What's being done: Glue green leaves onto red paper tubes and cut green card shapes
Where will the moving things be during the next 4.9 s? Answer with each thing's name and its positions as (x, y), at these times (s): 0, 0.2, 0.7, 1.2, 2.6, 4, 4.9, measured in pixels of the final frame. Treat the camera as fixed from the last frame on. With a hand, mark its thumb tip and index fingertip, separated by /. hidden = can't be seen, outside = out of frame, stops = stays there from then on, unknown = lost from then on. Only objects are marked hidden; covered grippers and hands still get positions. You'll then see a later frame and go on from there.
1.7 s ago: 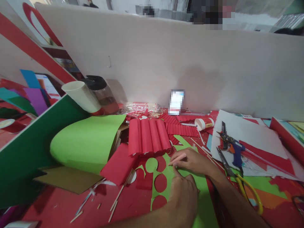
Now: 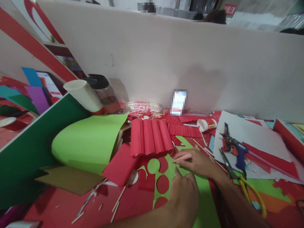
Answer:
green card sheet with circular holes: (201, 196) (201, 196) (200, 197) (200, 198) (198, 198) (195, 198) (188, 198)
pink pen: (182, 158) (186, 156) (184, 162) (186, 160) (190, 158) (196, 154) (199, 154)
left hand: (188, 187)/(187, 182) (187, 188)/(186, 174) (187, 190)/(186, 179) (187, 189)/(187, 179) (186, 184)/(186, 173) (183, 182)/(182, 177) (172, 191)/(177, 175)
right hand: (176, 162)/(173, 165) (180, 159)/(174, 161) (179, 165)/(172, 165) (180, 163)/(173, 163) (184, 160)/(182, 163) (189, 155)/(187, 157) (192, 165)/(191, 152)

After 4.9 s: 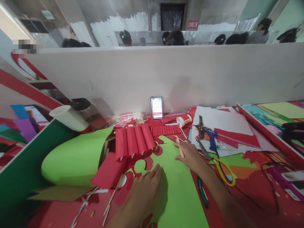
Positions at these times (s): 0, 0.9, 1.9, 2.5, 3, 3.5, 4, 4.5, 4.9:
green card sheet with circular holes: (172, 187) (172, 185) (173, 187) (174, 187) (173, 198) (170, 202) (168, 203) stops
pink pen: (180, 147) (179, 148) (180, 146) (188, 147) (189, 154) (186, 144) (182, 147) (176, 139) (183, 139)
narrow green paper strip: (167, 141) (167, 141) (167, 141) (167, 141) (167, 141) (167, 141) (167, 141) (168, 142) (175, 150)
left hand: (154, 183)/(161, 170) (153, 182)/(158, 168) (149, 185)/(151, 175) (146, 182)/(148, 178) (156, 174)/(161, 163) (161, 170)/(172, 166) (157, 170)/(168, 164) (160, 172)/(171, 169) (160, 171)/(170, 168)
right hand: (176, 158)/(173, 147) (176, 158)/(172, 147) (178, 154)/(173, 145) (191, 158)/(179, 146) (189, 167)/(179, 157) (183, 154)/(180, 150) (182, 159)/(180, 156) (175, 150)/(173, 148) (185, 147)/(180, 147)

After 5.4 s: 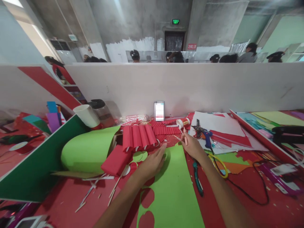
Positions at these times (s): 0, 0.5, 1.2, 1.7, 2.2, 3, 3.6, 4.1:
green card sheet with circular holes: (170, 184) (170, 183) (171, 183) (170, 183) (168, 181) (161, 175) (167, 190) (166, 184)
pink pen: (185, 137) (183, 138) (175, 143) (179, 139) (187, 133) (210, 129) (179, 143) (180, 137)
narrow green paper strip: (177, 145) hidden hidden hidden (176, 135) stops
left hand: (163, 158)/(167, 144) (153, 153)/(162, 144) (147, 153)/(152, 152) (151, 152)/(155, 147) (153, 153)/(155, 156) (143, 152)/(142, 153) (164, 163)/(166, 166) (158, 155)/(161, 155)
right hand: (183, 143)/(182, 141) (177, 142)/(177, 140) (173, 155)/(172, 149) (177, 149)/(176, 146) (183, 139)/(183, 139) (205, 129)/(201, 128) (179, 149)/(174, 146) (179, 145)/(177, 142)

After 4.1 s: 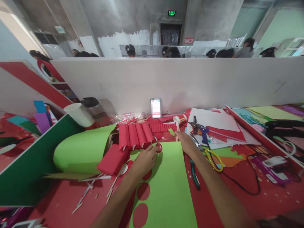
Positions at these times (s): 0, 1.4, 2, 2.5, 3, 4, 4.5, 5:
pink pen: (177, 134) (181, 133) (170, 146) (175, 141) (171, 145) hidden hidden hidden
left hand: (155, 153)/(158, 152) (150, 154)/(154, 152) (160, 153)/(163, 151) (161, 149)/(159, 148) (162, 151)/(159, 151) (155, 159)/(158, 148) (156, 157)/(156, 157) (158, 157)/(156, 158)
right hand: (177, 141)/(174, 140) (179, 135)/(175, 135) (162, 149)/(163, 147) (170, 139)/(170, 144) (166, 144)/(168, 148) (173, 147)/(171, 140) (193, 145)/(192, 142) (203, 156)/(201, 147)

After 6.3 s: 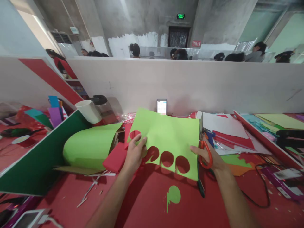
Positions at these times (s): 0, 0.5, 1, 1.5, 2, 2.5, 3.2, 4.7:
green card sheet with circular holes: (165, 141) (181, 148) (186, 149) (168, 130) hidden hidden (147, 123) (147, 124)
scissors with yellow and red handles: (203, 144) (219, 144) (216, 143) (217, 137) (171, 163) (158, 164) (156, 159) (154, 160)
left hand: (148, 138)/(143, 136) (162, 151)/(151, 162) (171, 159)/(171, 159) (159, 146)/(157, 142) unknown
right hand: (191, 145)/(187, 136) (203, 146)/(200, 132) (205, 147)/(204, 135) (216, 140)/(208, 134) (178, 164)/(173, 171) (164, 161)/(160, 166) (161, 161)/(157, 164) (159, 164)/(156, 165)

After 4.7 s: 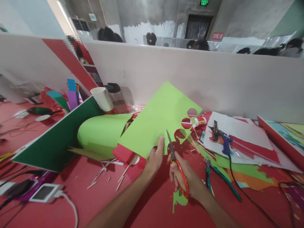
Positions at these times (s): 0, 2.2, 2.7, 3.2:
green card sheet with circular holes: (160, 118) hidden (166, 122) (168, 123)
scissors with yellow and red handles: (174, 161) (178, 159) (180, 158) (181, 159)
right hand: (170, 162)/(166, 162) (170, 160)/(169, 162) (173, 162)/(171, 160) (174, 161)/(172, 160)

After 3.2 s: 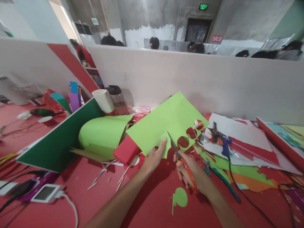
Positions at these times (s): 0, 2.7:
green card sheet with circular holes: (167, 124) (170, 134)
right hand: (173, 162)/(172, 161) (180, 163)/(179, 166)

